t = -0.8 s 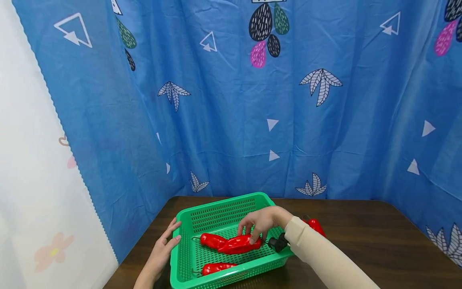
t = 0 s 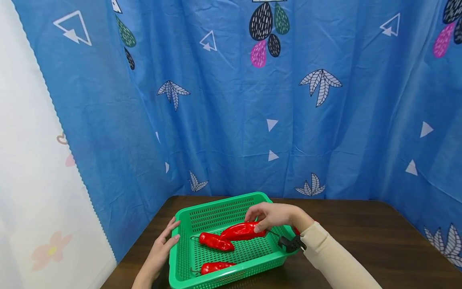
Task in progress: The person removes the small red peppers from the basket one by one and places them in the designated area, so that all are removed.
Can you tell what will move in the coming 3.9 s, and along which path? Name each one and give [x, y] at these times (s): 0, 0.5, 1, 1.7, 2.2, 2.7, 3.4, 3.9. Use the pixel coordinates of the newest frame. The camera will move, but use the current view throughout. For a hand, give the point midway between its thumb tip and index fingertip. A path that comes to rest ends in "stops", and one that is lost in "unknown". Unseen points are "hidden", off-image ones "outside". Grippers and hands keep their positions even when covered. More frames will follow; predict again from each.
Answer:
red pepper: [244, 232] [245, 226] [254, 219] [279, 220] [289, 218] [298, 209] [314, 214] [324, 218]
right hand: [250, 231] [254, 225] [265, 218] [294, 221] [306, 214] [316, 204] [332, 200] [337, 203]

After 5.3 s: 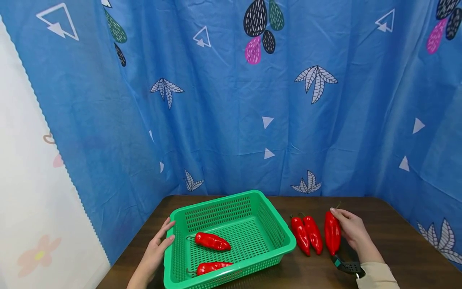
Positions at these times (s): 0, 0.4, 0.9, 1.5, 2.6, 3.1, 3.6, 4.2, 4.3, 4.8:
right hand: [335, 211] [336, 214] [332, 217] [327, 220] [329, 219] [330, 206] [300, 188] [237, 186] [230, 190] [213, 220]

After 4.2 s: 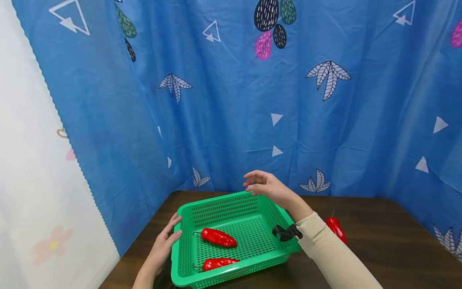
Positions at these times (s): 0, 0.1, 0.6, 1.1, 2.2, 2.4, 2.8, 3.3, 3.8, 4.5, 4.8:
red pepper: [220, 263] [220, 263] [220, 263] [220, 263] [219, 266] [220, 266] [220, 268] [223, 266] [228, 261] [230, 249] [231, 243]
right hand: [245, 183] [238, 188] [220, 217] [224, 247] [223, 267] [224, 268] [227, 271] [230, 270] [230, 263] [229, 250] [229, 243]

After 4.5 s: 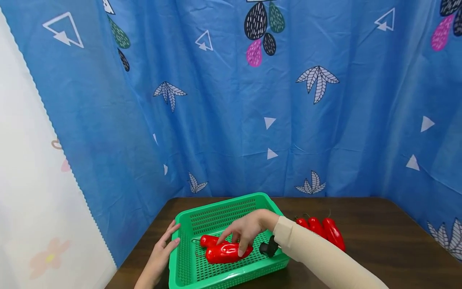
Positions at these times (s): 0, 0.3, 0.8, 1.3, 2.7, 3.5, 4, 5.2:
red pepper: [228, 253] [230, 247] [236, 235] [244, 229] [283, 220] [304, 231] [318, 244] [324, 266]
right hand: [228, 254] [227, 247] [233, 236] [241, 229] [285, 214] [306, 222] [320, 238] [325, 267]

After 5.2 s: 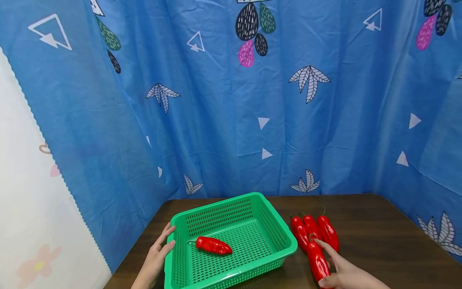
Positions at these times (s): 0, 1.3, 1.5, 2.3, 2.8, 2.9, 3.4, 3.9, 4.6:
red pepper: [318, 263] [318, 271] stops
right hand: [320, 264] [317, 274] [318, 274] [321, 273] [327, 256] [327, 249] [276, 223] [240, 210] [217, 223]

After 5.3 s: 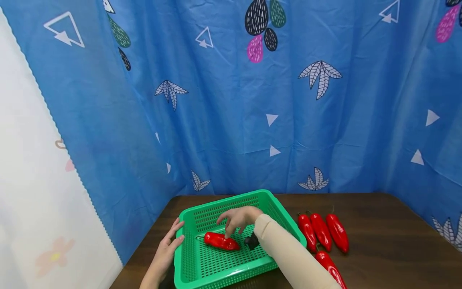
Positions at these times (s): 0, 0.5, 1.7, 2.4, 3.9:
right hand: [218, 234] [218, 238] [223, 244] [224, 243] [218, 238]

